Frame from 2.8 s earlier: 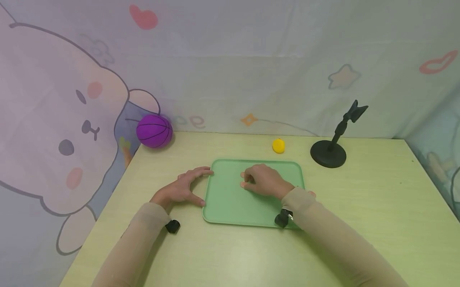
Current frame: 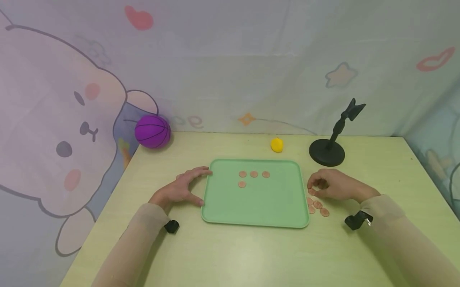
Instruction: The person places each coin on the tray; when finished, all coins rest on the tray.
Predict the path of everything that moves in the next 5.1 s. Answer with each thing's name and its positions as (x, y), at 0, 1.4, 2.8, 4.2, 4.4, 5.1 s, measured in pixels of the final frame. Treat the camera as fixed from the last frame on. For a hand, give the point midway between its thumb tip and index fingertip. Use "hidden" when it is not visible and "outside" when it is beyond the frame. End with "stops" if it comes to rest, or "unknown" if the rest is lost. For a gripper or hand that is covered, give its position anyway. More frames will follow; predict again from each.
copper coin: (312, 192) (314, 191) (320, 189) (296, 179) (287, 180) (266, 184)
right hand: (305, 189) (307, 189) (311, 187) (289, 179) (281, 180) (261, 183)

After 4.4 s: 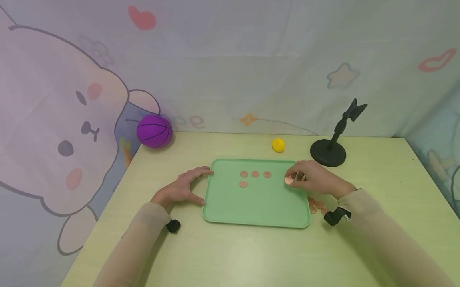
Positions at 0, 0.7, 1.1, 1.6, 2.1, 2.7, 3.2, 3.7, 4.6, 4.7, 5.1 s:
copper coin: (288, 180) (267, 184) (261, 185) (258, 185) stops
right hand: (282, 180) (262, 183) (257, 184) (254, 182) (252, 182) (257, 180) (286, 175) (305, 190) stops

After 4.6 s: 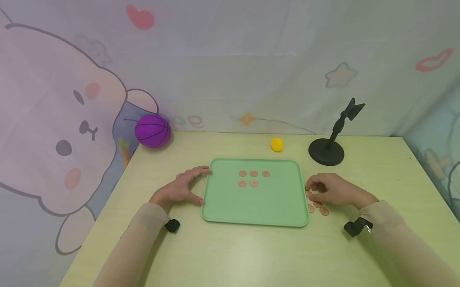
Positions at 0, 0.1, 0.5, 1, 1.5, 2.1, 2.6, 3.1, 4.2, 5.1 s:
copper coin: (310, 195) (310, 194) (309, 191) (309, 191) (312, 189) (317, 189) (319, 189) (312, 181) (276, 185) (270, 184)
right hand: (302, 192) (302, 192) (303, 190) (304, 190) (304, 187) (307, 188) (310, 189) (304, 180) (270, 184) (266, 182)

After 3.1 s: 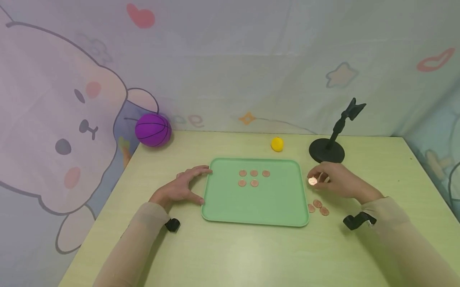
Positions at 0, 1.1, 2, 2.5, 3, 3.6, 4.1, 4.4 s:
copper coin: (313, 181) (276, 185) (270, 184) (268, 184) stops
right hand: (305, 180) (271, 184) (266, 182) (264, 181) (263, 181) (263, 181) (284, 177) (298, 181)

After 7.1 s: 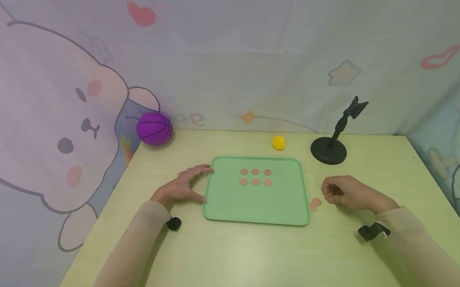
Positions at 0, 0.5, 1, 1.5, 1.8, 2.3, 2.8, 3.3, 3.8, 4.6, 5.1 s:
copper coin: (327, 196) (330, 194) (330, 194) (326, 191) (316, 187) (295, 184) (272, 188) (255, 191) (249, 193) (244, 193) (243, 192)
right hand: (320, 195) (319, 192) (320, 194) (317, 190) (308, 184) (288, 184) (266, 187) (253, 190) (246, 192) (243, 192) (249, 188)

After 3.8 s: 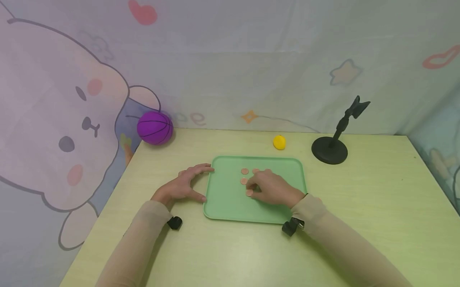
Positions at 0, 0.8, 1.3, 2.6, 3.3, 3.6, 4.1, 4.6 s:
right hand: (247, 191) (244, 191) (249, 187) (309, 196) (310, 198) stops

